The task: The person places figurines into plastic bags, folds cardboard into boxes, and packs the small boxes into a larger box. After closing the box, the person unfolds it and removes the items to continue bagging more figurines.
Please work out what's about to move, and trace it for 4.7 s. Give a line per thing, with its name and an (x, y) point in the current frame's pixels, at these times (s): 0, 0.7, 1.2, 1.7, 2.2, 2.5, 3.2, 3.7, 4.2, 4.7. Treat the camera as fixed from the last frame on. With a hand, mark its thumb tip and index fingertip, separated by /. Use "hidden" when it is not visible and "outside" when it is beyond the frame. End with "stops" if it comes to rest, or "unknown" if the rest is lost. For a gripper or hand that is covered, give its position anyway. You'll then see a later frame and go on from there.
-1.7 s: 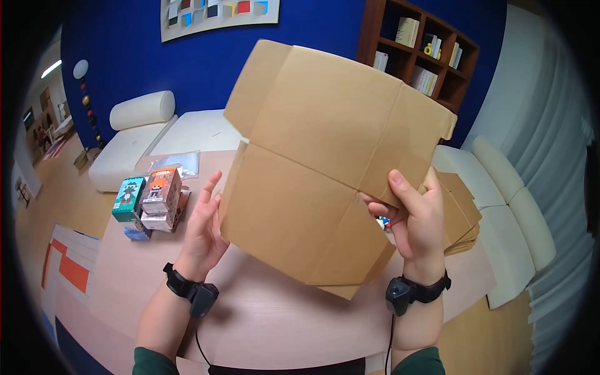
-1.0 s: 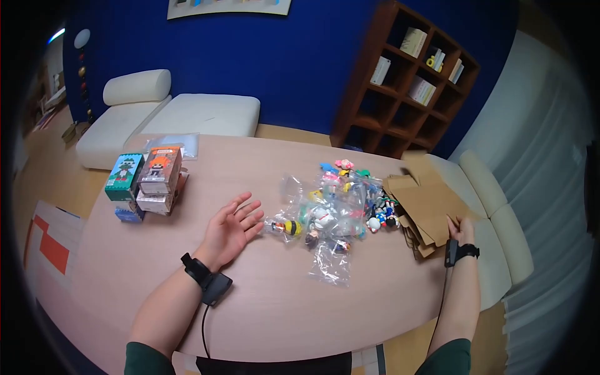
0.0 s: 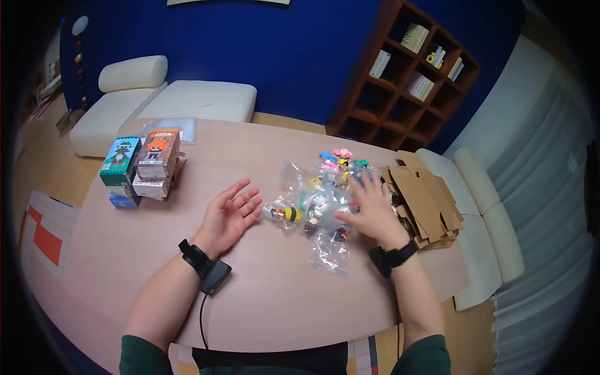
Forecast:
pink and white figurine: (329, 167) (329, 167) (329, 167) (329, 167) (329, 167) (329, 167) (328, 174) (263, 193) (269, 192) (276, 206)
clear plastic bag: hidden (327, 170) (327, 170) (327, 170) (327, 170) (324, 169) (321, 178) (258, 192) (259, 193) (281, 202)
teal figurine: hidden (322, 219) (303, 218) stops
clear plastic bag: hidden (353, 195) (343, 193) (316, 196) (249, 206) (249, 206) (249, 206) (249, 206) (249, 206) hidden
bagged dark blue and red figurine: (335, 242) (277, 247) (291, 229) (267, 213) (267, 241) stops
bagged yellow striped bee figurine: (287, 214) (287, 214) (287, 214) (287, 214) (226, 175) (224, 175) (220, 174) (225, 173) stops
bagged white figurine with pink bow: (318, 203) (304, 203) (294, 203) (286, 202) stops
bagged mint green figurine: (307, 196) (271, 183) (281, 170) (281, 170) hidden hidden hidden hidden hidden hidden
left hand: (235, 188)/(248, 181) (271, 208)/(266, 188) (283, 253)/(287, 207) (252, 210)/(260, 196) (229, 183)/(229, 167) (227, 177)/(227, 165) (216, 175)/(210, 161) (220, 176)/(223, 169) (220, 178)/(222, 173) (290, 231)/(286, 194)
right hand: (337, 217)/(352, 178) (261, 211)/(286, 180) (340, 209)/(346, 180) (320, 207)/(319, 189) (261, 171)/(272, 155) (314, 181)/(309, 169) (321, 177)/(322, 168) (264, 203)/(260, 185) (275, 204)/(277, 194) (294, 221)/(290, 215)

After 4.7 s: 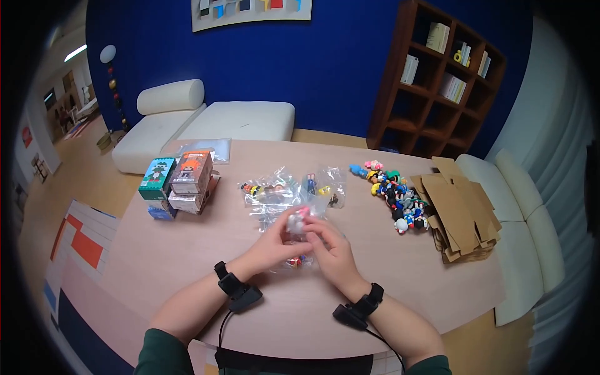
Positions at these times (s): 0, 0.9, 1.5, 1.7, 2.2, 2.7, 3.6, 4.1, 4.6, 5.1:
pink and white figurine: (299, 219) (287, 226) (296, 231) (293, 226) (299, 226) (297, 229) (388, 203) (375, 209) stops
clear plastic bag: (306, 216) (304, 224) (315, 235) (312, 228) (315, 229) (304, 230) (295, 220) (297, 218) (317, 231) (322, 232)
left hand: (309, 243)/(307, 207) (284, 225)/(291, 216) (285, 220)/(294, 222) (281, 214)/(291, 217) (283, 217)/(294, 221) (283, 217)/(292, 219) (278, 213)/(286, 210) (280, 214)/(286, 211) (303, 240)/(295, 227) (302, 235)/(310, 239)
right hand: (312, 234)/(309, 228) (322, 235)/(321, 238) (341, 225)/(332, 232) (330, 236)/(329, 228) (324, 239)/(329, 233) (313, 252)/(308, 240) (382, 206)/(389, 206) (373, 215)/(375, 211) (334, 229)/(331, 224) (349, 221)/(340, 222)

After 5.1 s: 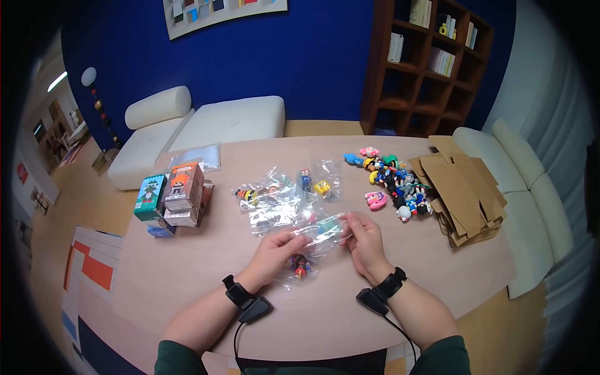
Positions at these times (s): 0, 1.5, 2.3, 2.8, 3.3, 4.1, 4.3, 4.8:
clear plastic bag: (321, 233) (280, 168) (242, 180) (240, 188) stops
teal figurine: (328, 228) (328, 228) (334, 227) (355, 225) (338, 230) (335, 220) (335, 217) (334, 211)
clear plastic bag: (328, 227) (328, 227) (328, 220) (343, 224) (333, 223) (333, 227) (337, 227) (351, 221)
left hand: (301, 238)/(311, 240) (263, 184)/(263, 176) (244, 208)/(242, 202) (246, 214)/(238, 206) (315, 207)/(314, 211) (335, 231)/(324, 230) (342, 237)/(330, 222) (321, 211)/(324, 208)
right hand: (348, 218)/(339, 219) (350, 214)/(348, 211) (332, 223)/(337, 205) (360, 206)/(360, 193) (357, 210)/(353, 203) (336, 229)/(335, 226) (350, 218)/(345, 217) (373, 207)/(367, 206)

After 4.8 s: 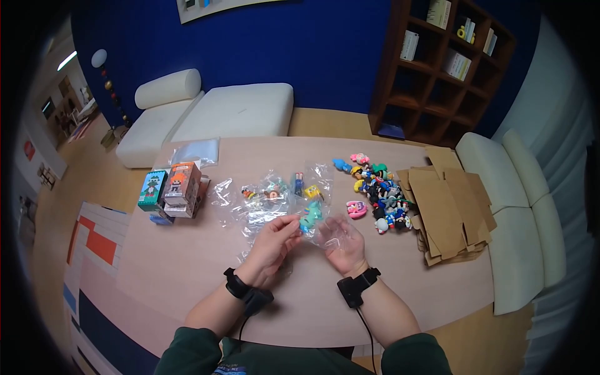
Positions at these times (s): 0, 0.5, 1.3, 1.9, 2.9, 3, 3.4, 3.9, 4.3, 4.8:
teal figurine: (310, 218) (321, 220) (328, 224) (330, 218) (354, 211) (358, 217) stops
clear plastic bag: (324, 230) (318, 212) (241, 189) (229, 193) (224, 205) stops
red toy figurine: (266, 240) (266, 240) (266, 240) (266, 240) (266, 240) (266, 240) (268, 241) (271, 240) (275, 243) (281, 246)
clear plastic bag: (265, 235) (265, 235) (265, 235) (265, 235) (265, 235) (265, 235) (265, 235) (285, 219) (289, 228) (300, 238)
left hand: (294, 220)/(299, 217) (300, 199)/(299, 197) (220, 180)/(221, 178) (223, 213)/(222, 198) (250, 230)/(220, 207) (252, 231)/(227, 207) (255, 240)/(239, 215) (270, 227)/(274, 215) (280, 232)/(288, 223) (279, 236)/(277, 228)
right hand: (346, 220)/(339, 219) (337, 220)/(320, 213) (331, 223)/(325, 219) (334, 223)/(332, 210) (350, 215)/(348, 203) (350, 219)/(347, 211) (328, 232)/(320, 230) (318, 238)/(322, 212) (310, 245)/(307, 230) (320, 234)/(320, 235)

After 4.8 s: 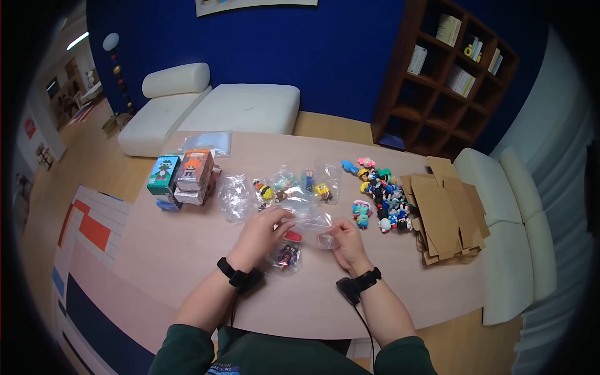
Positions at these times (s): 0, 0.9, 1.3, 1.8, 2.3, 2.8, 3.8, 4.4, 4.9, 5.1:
red toy figurine: (292, 236) hidden hidden (351, 217) (353, 208) hidden hidden (346, 226) stops
clear plastic bag: (311, 230) (324, 219) (339, 211) (345, 201) (259, 175) (236, 192) stops
brown monkey figurine: (282, 191) (282, 191) (282, 191) (282, 191) (282, 191) (282, 191) (276, 217) (294, 222) (311, 226) (306, 224)
clear plastic bag: hidden hidden hidden hidden hidden (287, 210) (285, 211) (290, 222) (315, 214) (316, 217)
left hand: (293, 226)/(291, 218) (317, 211)/(313, 213) (331, 191)/(326, 193) (342, 175)/(334, 175) (252, 183)/(249, 178) (255, 218)/(250, 208) (272, 203)/(268, 205) (288, 228)/(281, 232) (310, 234)/(314, 220) (296, 211)/(304, 209)
right hand: (330, 227)/(330, 228) (349, 215)/(345, 214) (344, 220)/(341, 210) (352, 215)/(345, 208) (349, 221)/(344, 208) (340, 227)/(337, 219) (342, 221)/(338, 217) (296, 240)/(297, 229) (328, 203)/(328, 204) (341, 204)/(337, 201)

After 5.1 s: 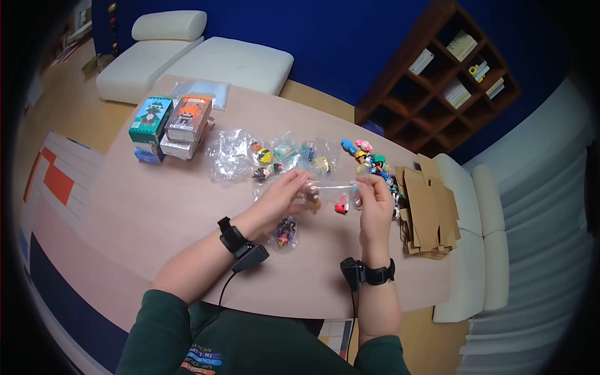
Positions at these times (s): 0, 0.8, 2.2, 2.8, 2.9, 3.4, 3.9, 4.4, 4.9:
brown monkey figurine: (312, 197) (324, 189) hidden (374, 196) stops
clear plastic bag: (332, 192) (333, 200) (234, 144) stops
bagged dark blue and red figurine: (285, 232) (285, 232) (285, 232) (283, 230) (283, 229) (300, 227) (321, 214) (311, 236) (294, 199)
left hand: (311, 182)/(315, 181) (327, 173)/(329, 170) (245, 181)/(237, 160) (268, 231)/(264, 214) (266, 227)/(259, 218) (300, 218)/(296, 192) (309, 201)/(306, 183) (304, 221)/(311, 215) (293, 197)/(292, 188)
right hand: (361, 183)/(357, 180) (354, 211)/(338, 195) (340, 215)/(345, 198) (357, 205)/(356, 199) (353, 208)/(352, 200) (301, 238)/(305, 213) (336, 214)/(335, 199) (329, 232)/(315, 215) (330, 210)/(333, 198)

